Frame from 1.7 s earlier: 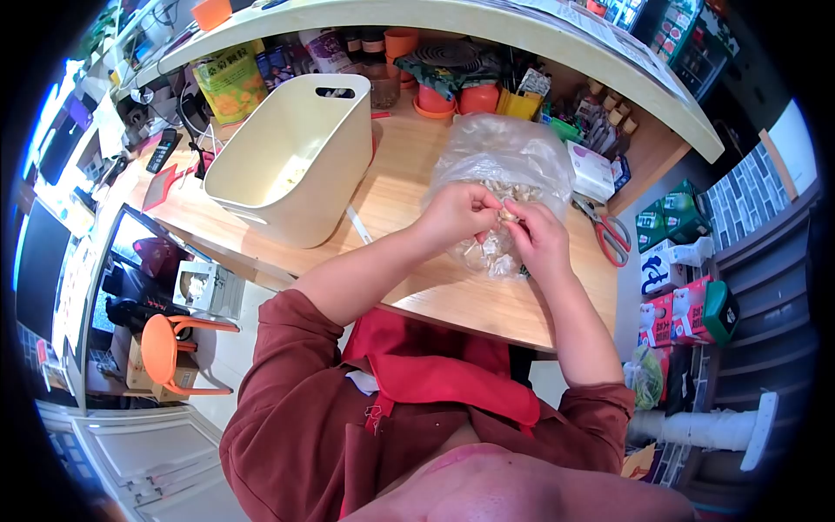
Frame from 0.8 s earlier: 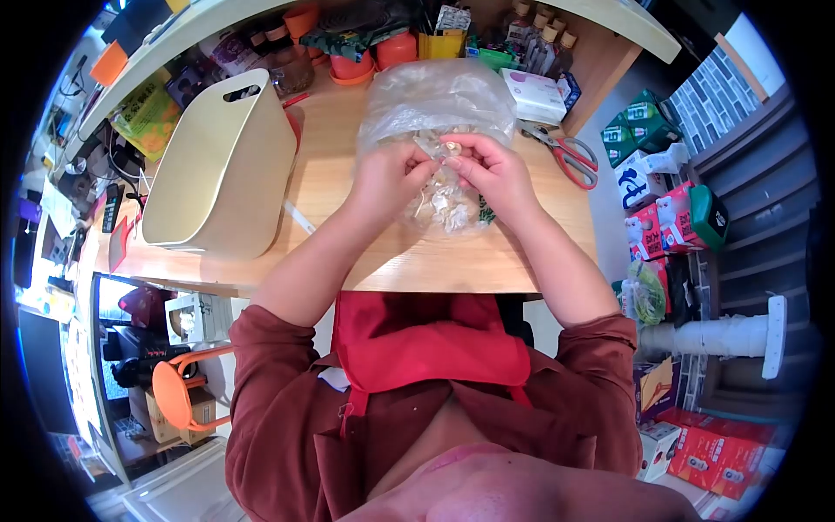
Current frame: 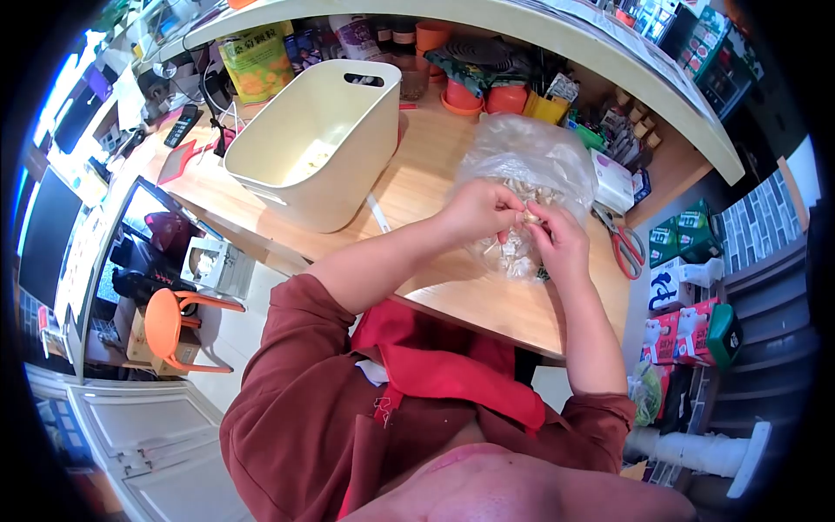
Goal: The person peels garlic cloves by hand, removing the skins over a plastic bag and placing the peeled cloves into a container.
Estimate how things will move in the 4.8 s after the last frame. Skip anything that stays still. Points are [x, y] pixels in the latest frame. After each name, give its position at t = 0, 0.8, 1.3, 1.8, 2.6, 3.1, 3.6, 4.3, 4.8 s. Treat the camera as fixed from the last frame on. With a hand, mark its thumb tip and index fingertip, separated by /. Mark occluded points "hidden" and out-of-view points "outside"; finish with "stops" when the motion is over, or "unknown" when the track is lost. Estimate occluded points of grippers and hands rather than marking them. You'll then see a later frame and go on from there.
small garlic clove: [527, 217] [524, 215] [532, 212] [545, 205] [525, 215] [523, 216] [523, 213] [536, 210] [532, 215]
left hand: [519, 216]/[521, 218] [514, 216]/[508, 212] [510, 211]/[505, 210] [509, 206]/[506, 204] [514, 214]/[521, 209] [513, 212]/[520, 209] [512, 209]/[513, 210] [519, 201]/[527, 185] [527, 223]/[533, 208]
right hand: [531, 227]/[533, 204] [522, 226]/[526, 207] [527, 223]/[532, 206] [546, 213]/[542, 196] [526, 225]/[530, 203] [523, 226]/[526, 204] [519, 228]/[526, 208] [537, 220]/[537, 199] [534, 221]/[530, 213]

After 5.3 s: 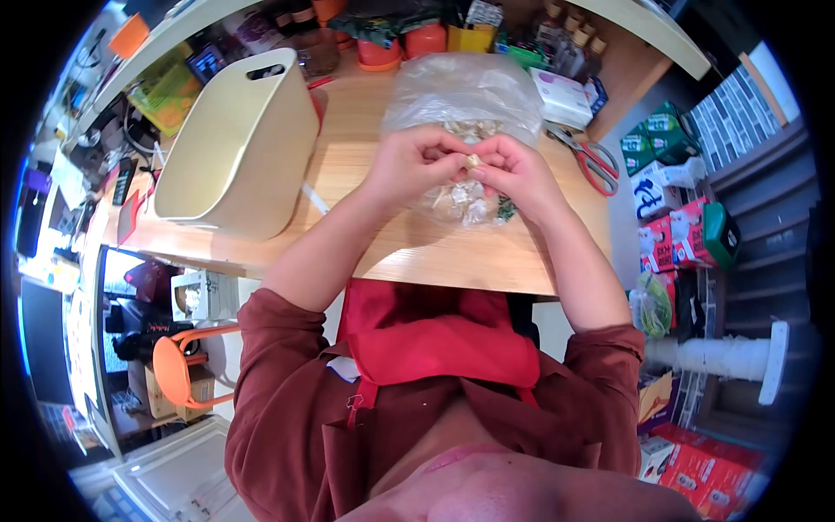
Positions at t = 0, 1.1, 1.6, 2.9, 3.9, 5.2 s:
left hand: [462, 160]/[468, 151] [461, 162]/[467, 155] [452, 161]/[458, 158] [441, 146]/[443, 142] [450, 146]/[450, 139] [457, 168]/[465, 147]

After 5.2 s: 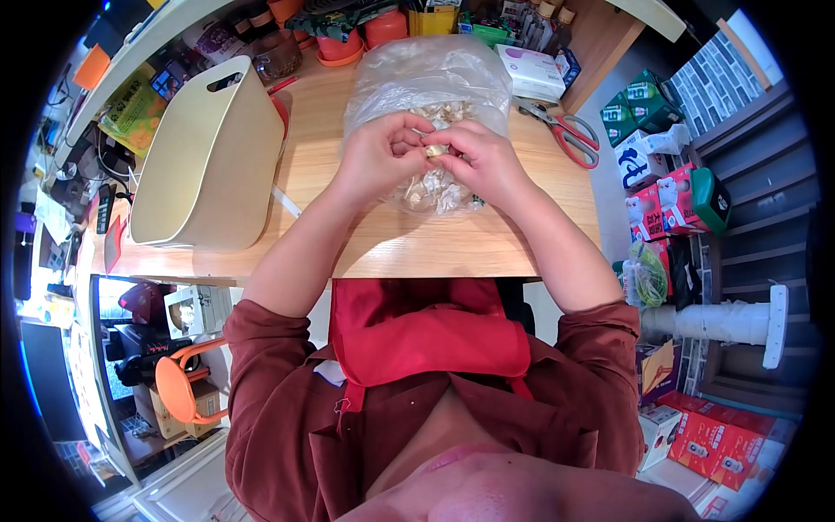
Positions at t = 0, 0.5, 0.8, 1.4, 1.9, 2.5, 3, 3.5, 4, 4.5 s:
small garlic clove: [434, 150] [434, 150] [437, 150] [450, 125] [441, 136] [434, 151] [433, 153] [428, 156] [428, 156] [439, 130]
left hand: [424, 156]/[430, 132] [421, 153]/[429, 134] [420, 151]/[417, 149] [401, 136]/[396, 133] [411, 134]/[415, 125] [425, 153]/[423, 144] [419, 157]/[423, 143] [414, 161]/[418, 145] [412, 159]/[418, 143] [415, 142]/[421, 132]
right hand: [438, 162]/[429, 144] [438, 161]/[432, 143] [440, 161]/[434, 143] [450, 137]/[448, 119] [443, 145]/[440, 126] [437, 161]/[438, 144] [435, 162]/[438, 147] [432, 163]/[435, 150] [431, 167]/[434, 151] [437, 135]/[442, 122]

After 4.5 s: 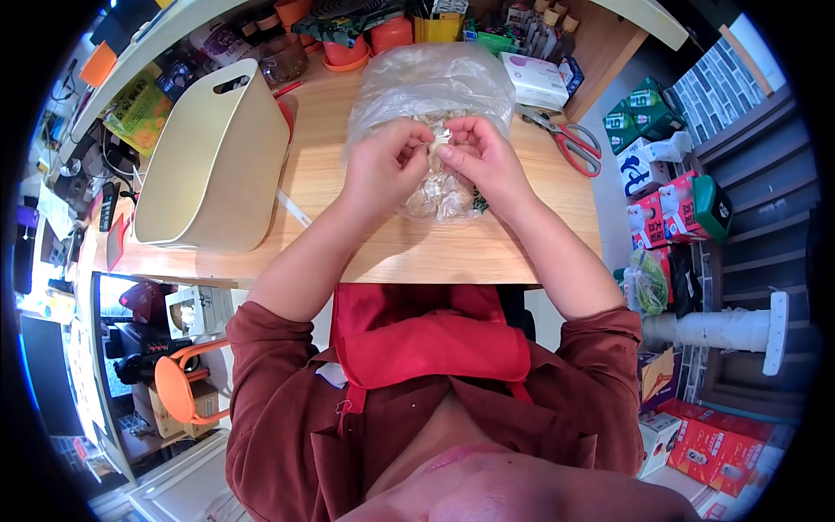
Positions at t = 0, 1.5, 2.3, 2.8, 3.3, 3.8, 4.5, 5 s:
small garlic clove: [444, 137] [475, 161] hidden hidden hidden hidden hidden hidden
left hand: [420, 149]/[426, 139] [432, 149]/[432, 141] [435, 155]/[437, 149] [439, 155]/[441, 178] [439, 158]/[445, 178] [437, 152]/[444, 174] [434, 160]/[436, 168] [422, 158]/[426, 158]
right hand: [442, 142]/[447, 130] [441, 157]/[449, 141] [438, 172]/[439, 156] [440, 169]/[442, 162] [451, 170]/[451, 163] [458, 155]/[455, 151] [458, 148]/[449, 142] [443, 158]/[437, 134]

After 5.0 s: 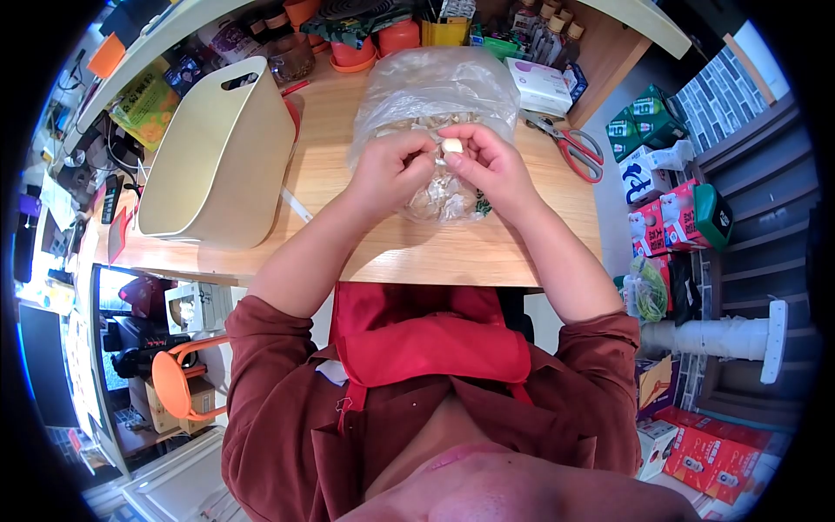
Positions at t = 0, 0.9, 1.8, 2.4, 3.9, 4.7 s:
plump garlic clove: [451, 146] [453, 145] [449, 152] [465, 138] [462, 164] [177, 131]
left hand: [427, 159]/[431, 160] [430, 145]/[431, 138] [444, 157]/[441, 147] [417, 141]/[432, 129] [419, 167]/[431, 147] [422, 165]/[437, 149]
right hand: [448, 160]/[442, 136] [453, 156]/[445, 132] [443, 166]/[450, 145] [473, 138]/[451, 130] [458, 162]/[446, 160] [164, 155]/[178, 139]

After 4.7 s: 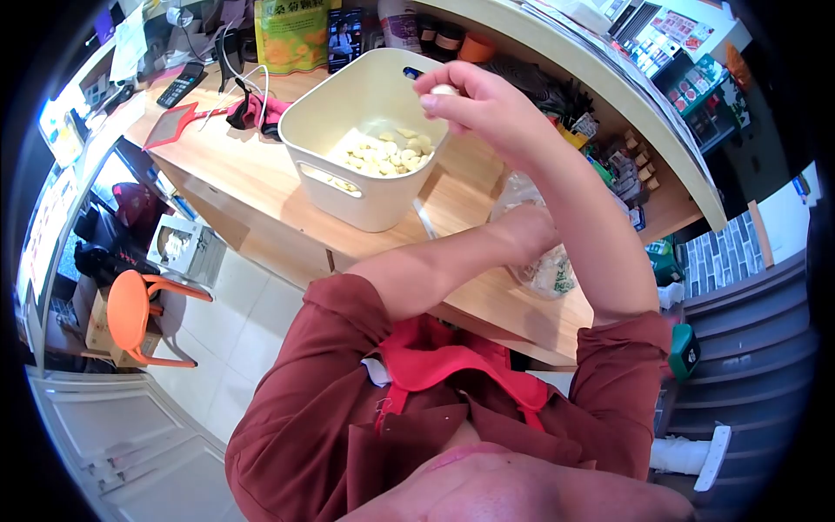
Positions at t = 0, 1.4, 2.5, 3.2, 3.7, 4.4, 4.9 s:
left hand: [550, 242]/[562, 235] [542, 246]/[545, 244] [549, 248]/[554, 247] [542, 246]/[549, 243] [552, 235]/[561, 237] [553, 233]/[564, 233] [550, 252]/[561, 251]

